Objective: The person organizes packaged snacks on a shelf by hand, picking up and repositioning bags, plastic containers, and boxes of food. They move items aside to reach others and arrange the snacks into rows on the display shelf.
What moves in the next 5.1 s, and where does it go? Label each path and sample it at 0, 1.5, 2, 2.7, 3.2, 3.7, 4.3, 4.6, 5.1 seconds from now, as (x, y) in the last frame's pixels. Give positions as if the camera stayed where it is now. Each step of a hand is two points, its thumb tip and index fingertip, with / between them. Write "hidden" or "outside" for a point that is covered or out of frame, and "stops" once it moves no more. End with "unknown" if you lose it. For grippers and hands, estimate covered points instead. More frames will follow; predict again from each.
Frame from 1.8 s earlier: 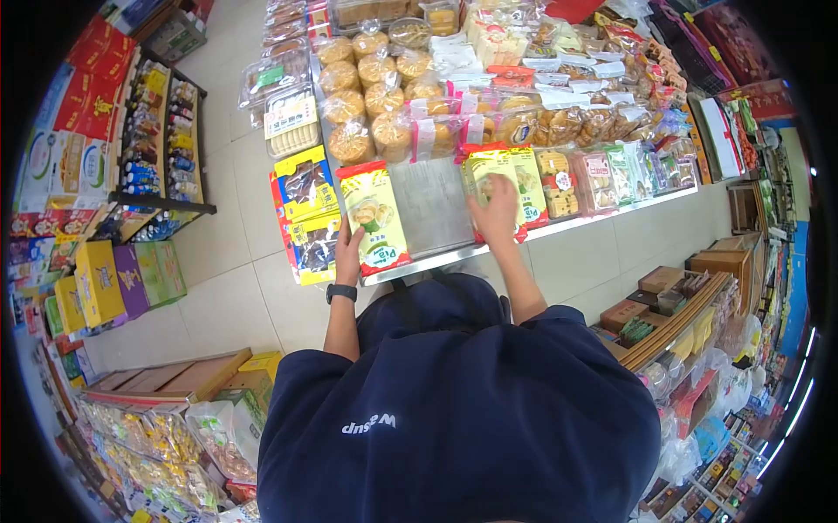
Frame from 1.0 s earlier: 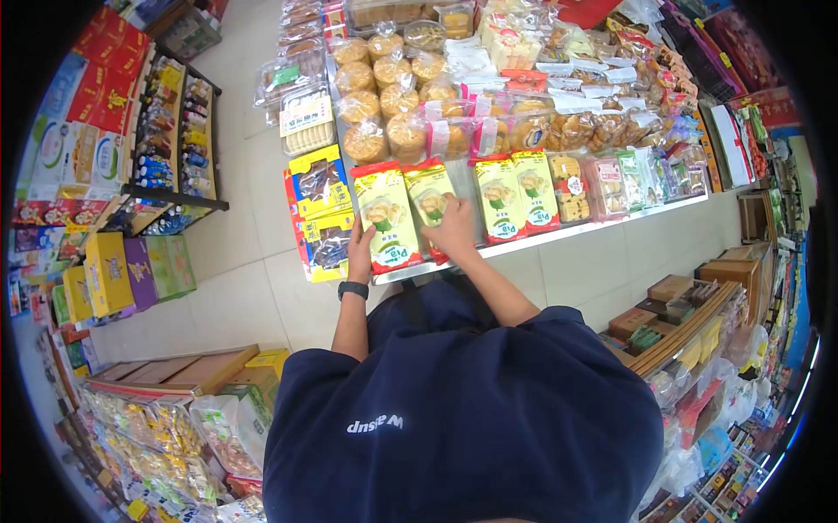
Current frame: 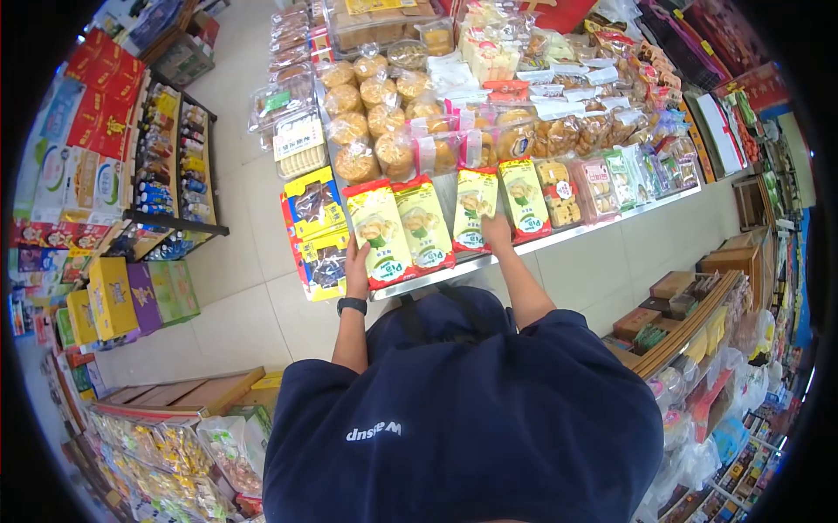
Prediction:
yellow-green Pia cake bag: (475, 209) (423, 219) stops
yellow-green Pia cake bag: (524, 197) (522, 194) (449, 208) (376, 227) stops
clear box of yellow cake: (559, 194) (559, 194) (559, 194) (559, 194) (561, 185) (509, 193) (474, 210) (474, 210) hidden
clear box of yellow cake: hidden hidden hidden hidden hidden (553, 193) (553, 193) (547, 191) (472, 209)
left hand: (367, 244)/(358, 231) (366, 245)/(359, 232) (365, 234)/(341, 221) (368, 227)/(346, 206) (360, 228)/(343, 214) (477, 227)/(450, 213) (458, 234)/(429, 213) stops
right hand: (483, 212)/(489, 219) (509, 219)/(540, 193) (446, 239)/(479, 199) (395, 268)/(405, 225) (553, 202)/(577, 181) (503, 222)/(520, 189) (527, 202)/(541, 176) (537, 207)/(558, 179) (470, 226)/(484, 191)

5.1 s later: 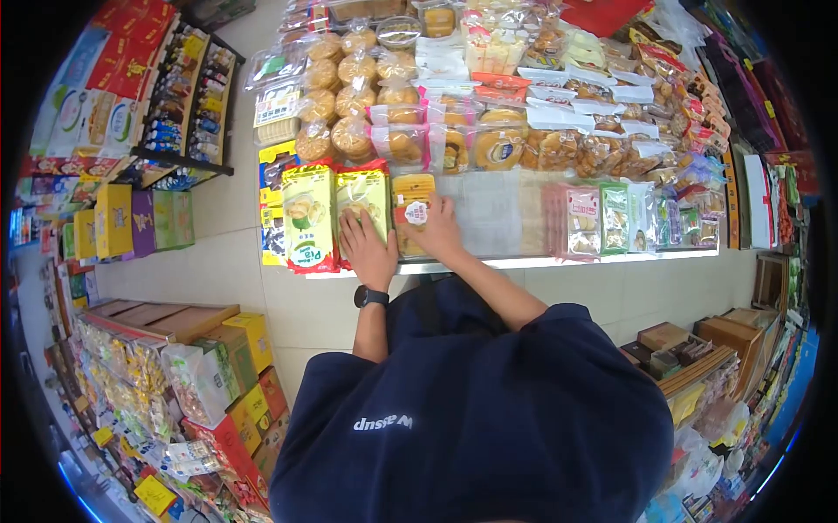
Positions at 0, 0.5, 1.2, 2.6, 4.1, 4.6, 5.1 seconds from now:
pink snack packet: (583, 220) (583, 220) (583, 220) (583, 214) (492, 217) hidden hidden
pink snack packet: hidden hidden hidden hidden (578, 213) (478, 209) (470, 215)
left hand: (391, 232)/(362, 210) (394, 231)/(362, 210) (394, 233)/(360, 210) (483, 218)/(470, 190) (578, 236)/(571, 229) (495, 226)/(472, 219) (504, 234)/(482, 219)
right hand: (407, 231)/(435, 195) (428, 208)/(426, 211) (433, 210)/(440, 210) (570, 233)/(603, 211) (567, 242)/(585, 221) (480, 240)/(483, 213) (536, 229)/(548, 204)

